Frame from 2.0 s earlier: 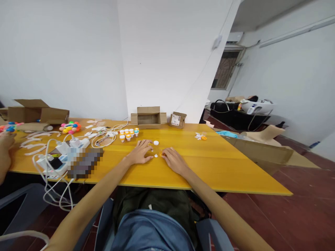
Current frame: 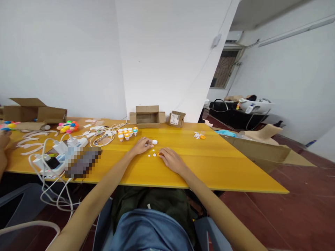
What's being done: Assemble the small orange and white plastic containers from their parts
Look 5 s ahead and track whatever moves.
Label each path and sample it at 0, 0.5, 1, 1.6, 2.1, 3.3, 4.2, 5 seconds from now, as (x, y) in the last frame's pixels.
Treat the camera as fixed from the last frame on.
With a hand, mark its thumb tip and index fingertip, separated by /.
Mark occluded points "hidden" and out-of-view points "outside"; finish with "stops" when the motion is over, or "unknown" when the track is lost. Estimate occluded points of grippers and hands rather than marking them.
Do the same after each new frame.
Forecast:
left hand: (152, 146)/(151, 144) (146, 145)/(149, 144) (143, 146)/(149, 142) (144, 146)/(148, 141) (147, 146)/(147, 143) (148, 148)/(148, 150) (149, 145)/(153, 147) (151, 148)/(152, 147)

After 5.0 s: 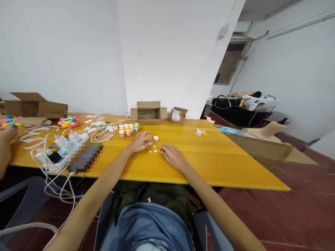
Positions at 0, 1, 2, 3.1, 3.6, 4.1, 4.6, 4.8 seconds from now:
left hand: (151, 144)/(153, 143) (153, 149)/(156, 145) (150, 147)/(155, 145) (157, 148)/(156, 150) (156, 147)/(156, 149) (155, 147)/(154, 149) stops

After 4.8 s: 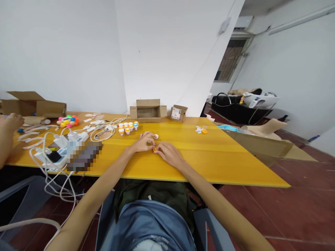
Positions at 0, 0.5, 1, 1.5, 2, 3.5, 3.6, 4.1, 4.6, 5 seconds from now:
left hand: (154, 147)/(153, 149) (155, 148)/(154, 149) (156, 150)/(154, 150) (156, 149)/(155, 151) (157, 149)/(156, 151) (154, 143)/(155, 145) (153, 143)/(154, 145) (150, 143)/(151, 144) (148, 143)/(151, 144) (153, 148)/(153, 147)
right hand: (154, 151)/(157, 153) (154, 152)/(156, 153) (154, 152)/(156, 153) (154, 153)/(156, 151) (155, 152)/(157, 149) (163, 146)/(160, 146) (164, 146)/(160, 146) (159, 145)/(156, 146) (154, 145)/(152, 146) (155, 144)/(154, 146)

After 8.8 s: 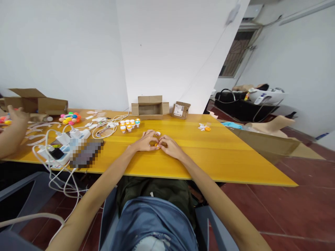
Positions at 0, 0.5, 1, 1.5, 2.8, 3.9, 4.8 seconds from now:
small white plastic plug: hidden hidden (149, 145) (149, 145) (152, 143) (157, 146) hidden
left hand: (159, 149)/(159, 147) (160, 149)/(159, 147) (152, 143)/(153, 142) (150, 147)/(149, 146) (154, 145)/(153, 145) (157, 146)/(156, 148) (157, 147)/(156, 149)

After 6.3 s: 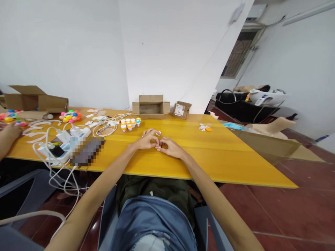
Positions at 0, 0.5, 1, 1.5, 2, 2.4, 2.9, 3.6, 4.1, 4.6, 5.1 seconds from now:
right hand: (156, 150)/(157, 148) (156, 150)/(158, 149) (159, 144)/(159, 148) (162, 145)/(157, 147) (162, 145)/(156, 147) (163, 144)/(158, 147) (163, 144)/(158, 147) (162, 145)/(156, 147) (162, 145)/(156, 147) (162, 145)/(156, 147) (164, 143)/(159, 144)

